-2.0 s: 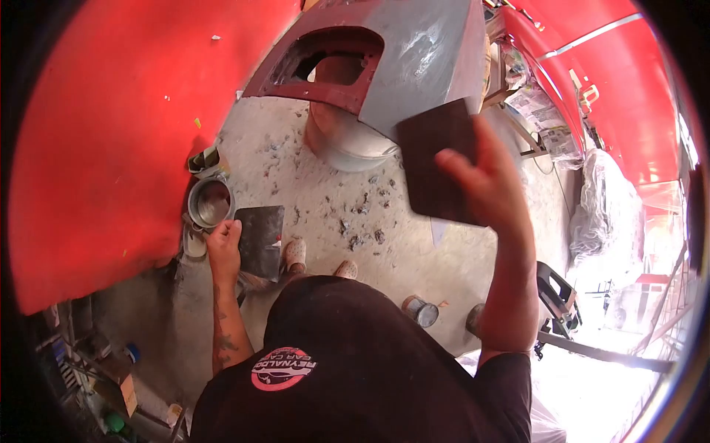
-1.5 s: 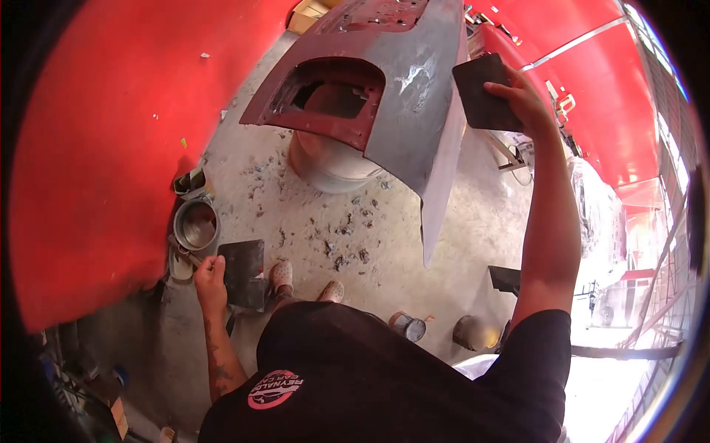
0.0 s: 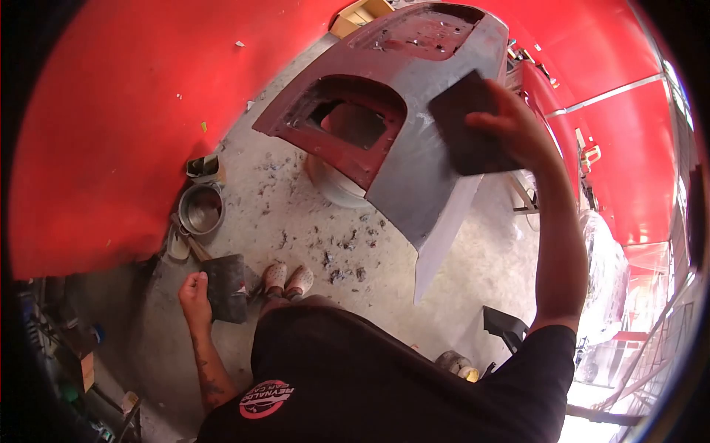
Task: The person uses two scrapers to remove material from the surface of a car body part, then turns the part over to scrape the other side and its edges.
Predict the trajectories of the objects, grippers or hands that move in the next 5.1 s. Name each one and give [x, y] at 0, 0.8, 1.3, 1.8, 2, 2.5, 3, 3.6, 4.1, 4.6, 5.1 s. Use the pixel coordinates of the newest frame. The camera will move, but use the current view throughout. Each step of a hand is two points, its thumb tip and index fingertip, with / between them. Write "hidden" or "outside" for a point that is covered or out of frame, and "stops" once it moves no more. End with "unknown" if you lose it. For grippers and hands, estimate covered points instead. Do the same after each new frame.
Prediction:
dark rectangular metal scraper: [474, 125] [440, 137] [494, 80] [417, 82] [469, 67] [428, 54] [365, 56] [266, 99] [258, 132] [257, 138] [268, 153]
dark metal scraper with smudges: [224, 288] [228, 277] [217, 272] [192, 189] [189, 166] [183, 163] [183, 158] [177, 164] [190, 164] [191, 170] [183, 174]
left hand: [201, 272]/[206, 281] [205, 262]/[211, 272] [192, 259]/[198, 268] [174, 171]/[176, 183] [173, 147]/[174, 159] [167, 146]/[169, 155] [171, 142]/[174, 149] [163, 150]/[169, 156] [178, 146]/[182, 153] [179, 151]/[183, 158] [172, 156]/[175, 162]
right hand: [470, 116]/[465, 88] [441, 140]/[426, 97] [490, 69]/[486, 50] [412, 74]/[420, 47] [464, 52]/[470, 42] [419, 46]/[434, 34] [361, 45]/[373, 32] [267, 98]/[271, 84] [264, 146]/[253, 126] [257, 154]/[256, 140] [272, 164]/[270, 152]

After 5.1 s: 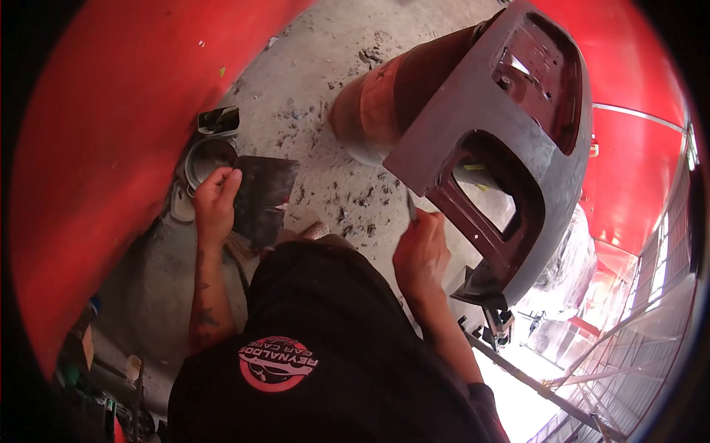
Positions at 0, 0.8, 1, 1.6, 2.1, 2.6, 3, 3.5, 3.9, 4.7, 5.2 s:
dark rectangular metal scraper: [412, 210] [390, 230] [395, 249] [417, 293] [416, 289] [407, 305] [440, 308] [455, 306] [464, 323] [462, 318] [469, 315]
dark metal scraper with smudges: [262, 199] [326, 245] [344, 254] [381, 283] [391, 295] [353, 281] [364, 283] [366, 286] [372, 288] [373, 288] [359, 285]
left hand: [237, 171]/[242, 178] [332, 217]/[321, 222] [355, 231]/[342, 229] [393, 264]/[382, 260] [406, 276]/[396, 270] [370, 258]/[356, 254] [386, 262]/[371, 259] [387, 264]/[375, 261] [395, 267]/[382, 264] [398, 267]/[384, 266] [383, 264]/[369, 264]
right hand: [416, 224]/[419, 215] [395, 236]/[397, 224] [393, 259]/[395, 245] [419, 300]/[420, 294] [418, 294]/[420, 289] [413, 307]/[412, 303] [438, 315]/[445, 311] [454, 313]/[460, 310] [458, 326]/[465, 328] [449, 321]/[471, 316] [454, 321]/[477, 316]

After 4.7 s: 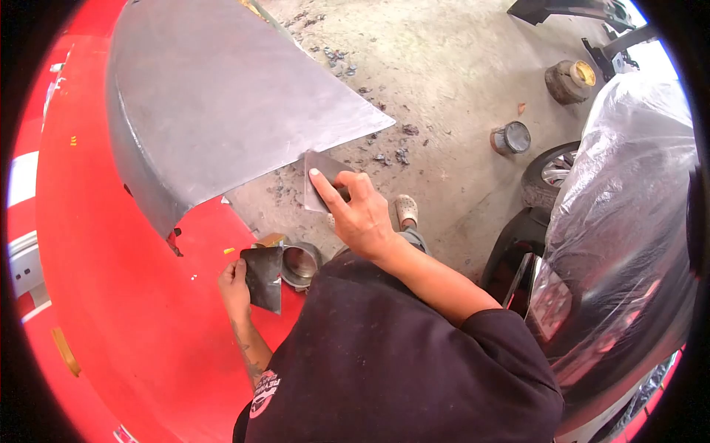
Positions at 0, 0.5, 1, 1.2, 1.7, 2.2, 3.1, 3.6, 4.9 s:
dark rectangular metal scraper: [327, 182] [317, 174] [386, 138] [360, 145] [394, 138] [229, 208] [244, 201] [227, 227] [162, 185]
dark metal scraper with smudges: [262, 278] [260, 285] [258, 279] [259, 279] [259, 280] [267, 281] [259, 289] [260, 291] [257, 297]
left hand: [239, 259]/[247, 262] [239, 268]/[246, 271] [238, 261]/[245, 266] [240, 260]/[247, 265] [238, 262]/[245, 266] [240, 265]/[247, 268] [234, 282]/[241, 282] [236, 286]/[242, 286] [234, 293]/[241, 293]
right hand: [333, 203]/[314, 173] [331, 198]/[311, 163] [389, 162]/[392, 126] [376, 169]/[371, 136] [407, 147]/[395, 137] [254, 213]/[242, 196] [260, 205]/[250, 203] [231, 229]/[225, 223] [160, 188]/[139, 161]

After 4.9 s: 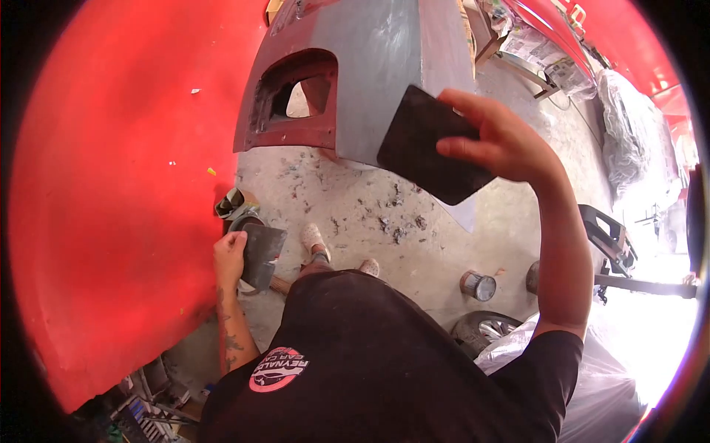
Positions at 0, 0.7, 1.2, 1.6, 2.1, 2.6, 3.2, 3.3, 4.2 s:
dark rectangular metal scraper: [437, 145] [455, 53] [458, 64] [464, 59] [458, 94] [451, 133] [464, 146] [435, 159] [442, 216]
left hand: [242, 232]/[245, 236] [233, 238]/[236, 243] [233, 235]/[237, 239] [230, 242]/[234, 246] [233, 237]/[237, 241] [231, 238]/[235, 241] [237, 233]/[242, 239] [241, 232]/[245, 237] [253, 222]/[255, 225]
right hand: [442, 150]/[431, 97] [457, 46]/[448, 24] [466, 60]/[457, 34] [468, 58]/[463, 34] [465, 97]/[459, 67] [461, 128]/[456, 101] [471, 144]/[478, 125] [446, 160]/[457, 138] [436, 226]/[463, 210]

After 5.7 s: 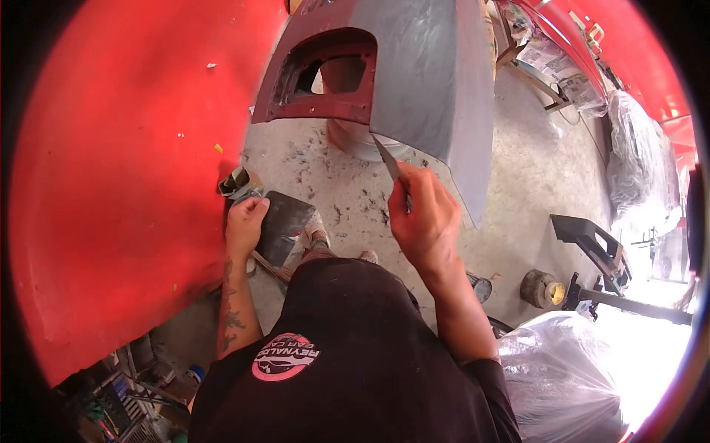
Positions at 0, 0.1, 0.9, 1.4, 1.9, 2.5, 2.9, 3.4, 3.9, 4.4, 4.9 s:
dark rectangular metal scraper: [392, 171] [400, 172] [380, 205] [372, 216] [409, 211] [395, 196] [391, 191] [404, 200] [380, 197] [395, 227] [349, 212]
dark metal scraper with smudges: [283, 227] [286, 225] [329, 225] [327, 216] [325, 217] [343, 218] [377, 239] [334, 196] [337, 214] [286, 222] [290, 239]
left hand: [264, 200]/[267, 206] [268, 198]/[272, 205] [325, 198]/[318, 198] [325, 186]/[319, 187] [314, 186]/[309, 190] [333, 186]/[327, 189] [384, 208]/[378, 211] [334, 166]/[324, 171] [339, 185]/[328, 186] [276, 202]/[284, 210] [282, 234]/[288, 242]
right hand: [404, 187]/[400, 169] [408, 185]/[409, 168] [383, 215]/[382, 196] [384, 236]/[372, 217] [410, 216]/[407, 202] [402, 196]/[403, 189] [396, 187]/[381, 176] [402, 207]/[405, 198] [394, 202]/[389, 194] [399, 225]/[405, 222] [357, 218]/[359, 202]

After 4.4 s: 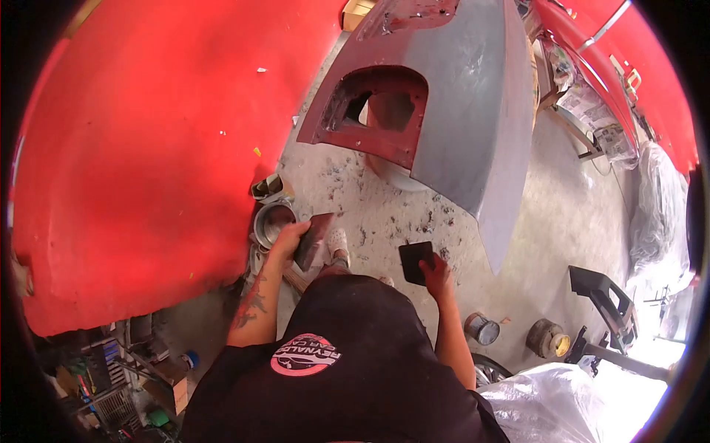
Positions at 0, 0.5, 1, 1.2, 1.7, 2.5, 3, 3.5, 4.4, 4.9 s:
dark rectangular metal scraper: [417, 262] [377, 244] [339, 67] [336, 76] [357, 50] [298, 139] [286, 145] [284, 134] [296, 116] [289, 119]
dark metal scraper with smudges: [314, 240] [314, 255] [293, 228] [281, 223] [262, 209] [268, 144] [257, 149] stops
left hand: [308, 220]/[314, 228] [307, 248]/[312, 257] [287, 223]/[294, 229] [277, 218]/[283, 225] [261, 206]/[266, 213] [271, 136]/[271, 142] [260, 141]/[259, 146] stops
right hand: [422, 261]/[427, 259] [383, 251]/[388, 235] [351, 71]/[357, 54] [350, 80]/[349, 66] [326, 72]/[361, 67] [307, 158]/[312, 126] [303, 166]/[310, 130] [301, 153]/[309, 126] [304, 142]/[313, 111] [304, 140]/[314, 114]

